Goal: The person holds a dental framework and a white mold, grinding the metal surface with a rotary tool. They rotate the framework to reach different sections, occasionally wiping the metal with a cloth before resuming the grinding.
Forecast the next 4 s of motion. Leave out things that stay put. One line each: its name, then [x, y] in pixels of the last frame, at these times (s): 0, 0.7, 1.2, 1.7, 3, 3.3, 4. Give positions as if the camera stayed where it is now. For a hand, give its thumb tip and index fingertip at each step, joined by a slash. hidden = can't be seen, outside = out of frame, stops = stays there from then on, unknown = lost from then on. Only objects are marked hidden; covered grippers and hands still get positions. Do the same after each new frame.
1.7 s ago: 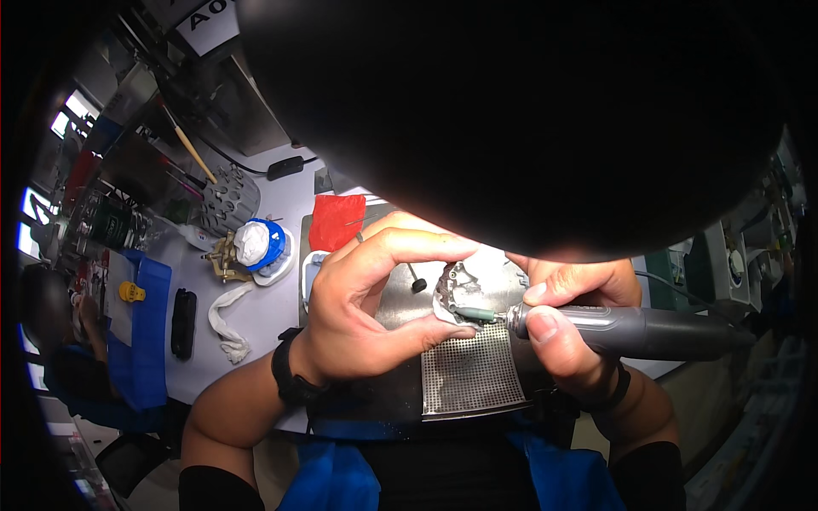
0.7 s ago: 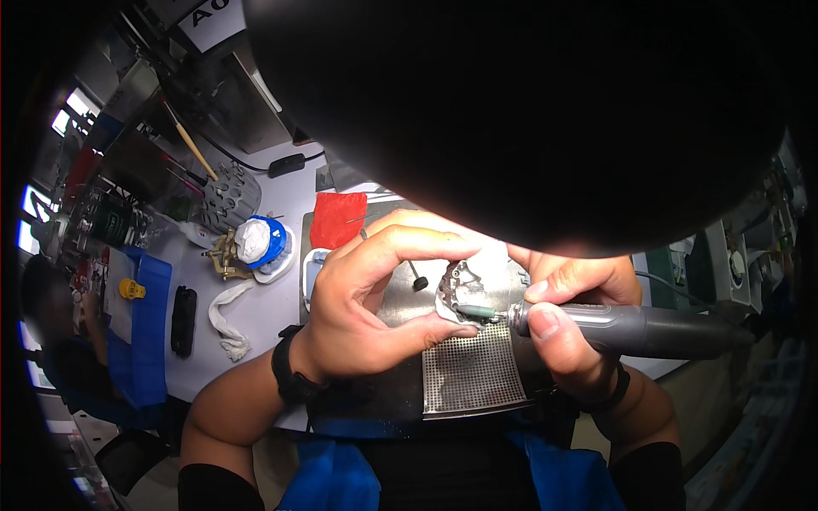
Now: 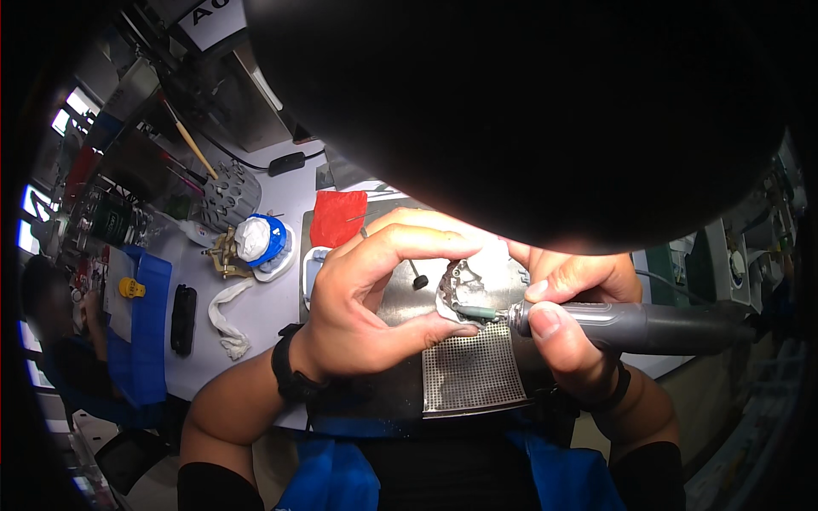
gray rotary tool with green bit: [615, 327] [616, 325] [623, 321] [627, 319] [627, 308] [633, 271] hidden
right hand: [522, 314]/[557, 293] [526, 315]/[558, 297] [535, 314]/[562, 294] [540, 311]/[564, 295] [550, 301]/[569, 293] [564, 276]/[578, 272] unknown

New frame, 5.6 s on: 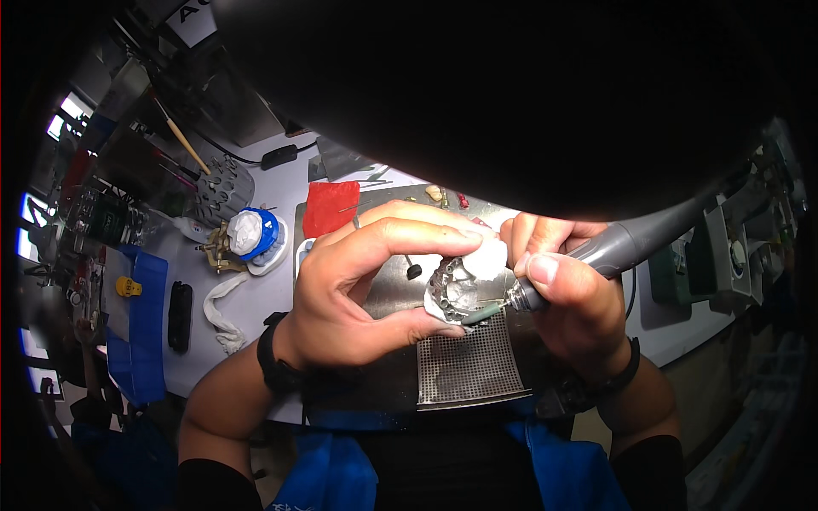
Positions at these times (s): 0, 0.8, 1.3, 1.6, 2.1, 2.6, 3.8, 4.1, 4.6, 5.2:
gray rotary tool with green bit: [611, 253] [607, 255] [607, 257] [607, 262] [616, 259] [609, 272] [619, 285] [618, 294] stops
right hand: [531, 265]/[546, 268] [530, 267]/[549, 267] [529, 267]/[549, 265] [529, 271]/[550, 268] [542, 273]/[560, 268] [526, 279]/[552, 277] [529, 290]/[556, 283] [529, 302]/[557, 289] [524, 306]/[553, 292] [528, 297]/[559, 288]

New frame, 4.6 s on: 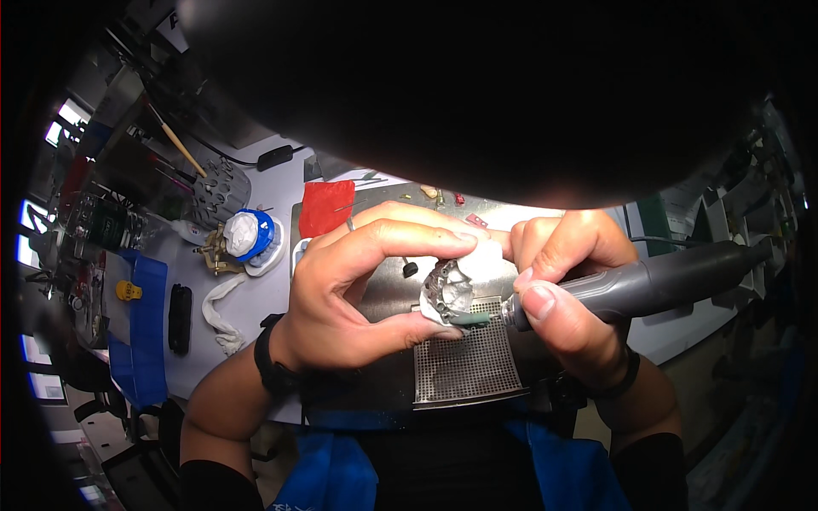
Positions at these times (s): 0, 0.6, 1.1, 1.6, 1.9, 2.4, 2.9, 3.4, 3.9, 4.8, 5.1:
metal dental framework with white padding: [453, 286] [453, 286] [451, 284] [450, 287] [449, 289] [450, 290] [451, 291] [452, 292] [456, 294] [469, 310] [467, 313]
gray rotary tool with green bit: [613, 291] [616, 290] [619, 261] [620, 261] [620, 261] [621, 258] [615, 257] [614, 259] [622, 249] [599, 250] [596, 258]
right hand: [518, 303]/[548, 288] [522, 293]/[554, 284] [545, 272]/[566, 265] [542, 276]/[564, 271] [543, 276]/[565, 268] [543, 275]/[564, 267] [535, 274]/[562, 267] [532, 274]/[562, 272] [554, 263]/[568, 262] [531, 269]/[544, 270] [528, 281]/[545, 278]

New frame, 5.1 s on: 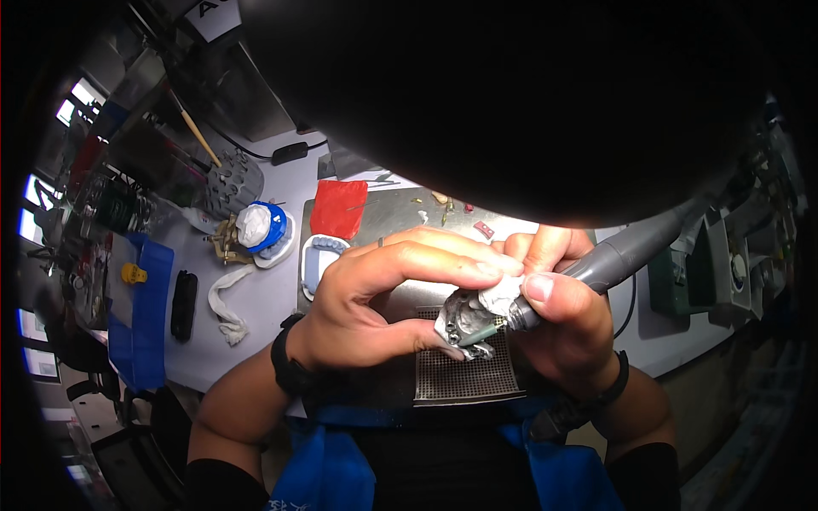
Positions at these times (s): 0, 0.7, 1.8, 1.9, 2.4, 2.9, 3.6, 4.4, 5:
metal dental framework with white padding: [472, 314] [469, 321] [465, 317] [464, 315] [459, 304] [457, 305] [457, 309] [457, 313] [454, 315]
gray rotary tool with green bit: [596, 270] [594, 274] [596, 270] [594, 269] [606, 276] [605, 276] [602, 280] [604, 287] [601, 291]
right hand: [531, 287]/[547, 286] [534, 293]/[548, 292] [536, 292]/[550, 291] [538, 290]/[552, 289] [538, 292]/[558, 288] [532, 296]/[552, 295] [527, 299]/[548, 298] stops

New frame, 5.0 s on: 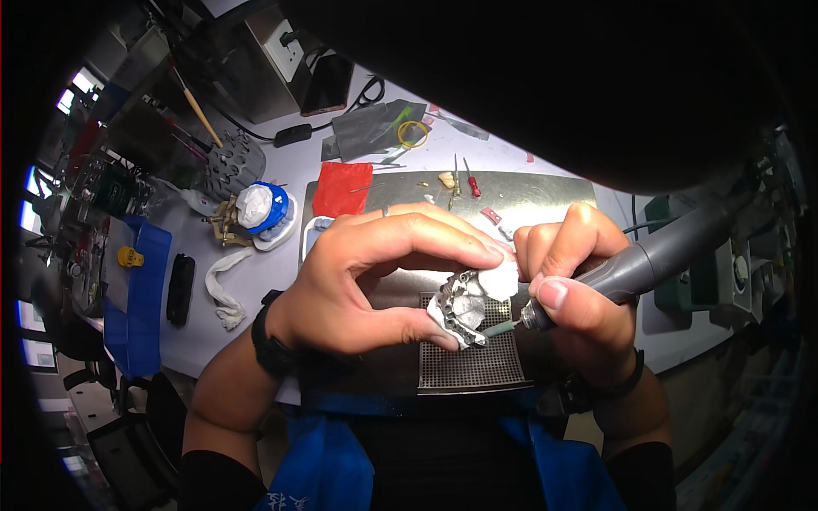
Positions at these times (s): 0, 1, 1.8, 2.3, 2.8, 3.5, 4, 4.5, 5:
metal dental framework with white padding: [465, 300] [467, 300] [468, 255] [468, 250] [475, 256] [473, 258] [475, 261] hidden hidden
gray rotary tool with green bit: [617, 278] [622, 271] [644, 296] [644, 291] [647, 282] [643, 279] [644, 282] stops
left hand: [447, 336]/[481, 261] [447, 334]/[484, 263] [461, 310]/[468, 215] [466, 311]/[459, 208] [471, 315]/[474, 212] [467, 313]/[476, 215] [471, 318]/[479, 222] unknown
right hand: [544, 289]/[568, 289] [551, 290]/[573, 286] [577, 284]/[593, 265] [579, 276]/[593, 252] [591, 260]/[596, 247] [582, 257]/[593, 253] [592, 261]/[585, 252] [590, 266]/[584, 257] [588, 267]/[585, 259]

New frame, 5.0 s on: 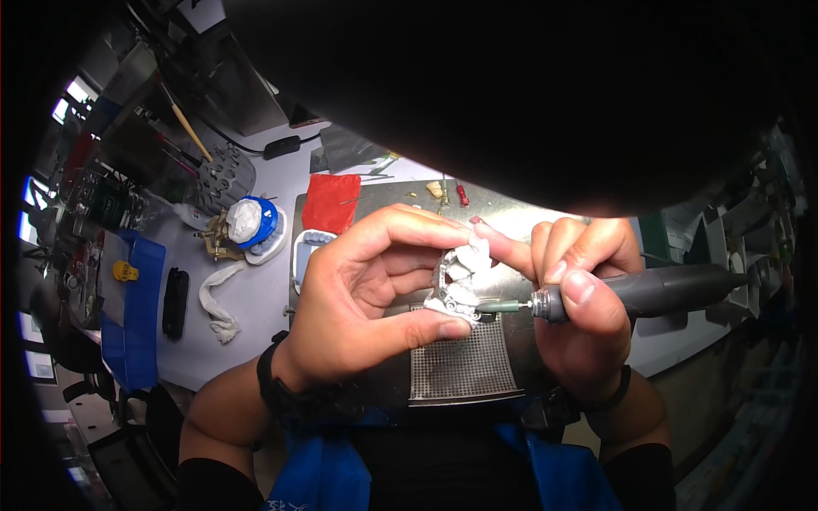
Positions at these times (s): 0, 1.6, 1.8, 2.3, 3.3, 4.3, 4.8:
metal dental framework with white padding: hidden [462, 283] [462, 283] [462, 285] [463, 293] [458, 328] [465, 333]
gray rotary tool with green bit: [629, 294] [630, 295] [631, 293] [633, 295] [638, 295] [616, 327] [616, 330]
right hand: [574, 277]/[572, 269] [576, 279]/[576, 271] [578, 281]/[578, 271] [582, 284]/[581, 273] [593, 288]/[590, 280] [531, 351]/[559, 302] [538, 353]/[564, 311]

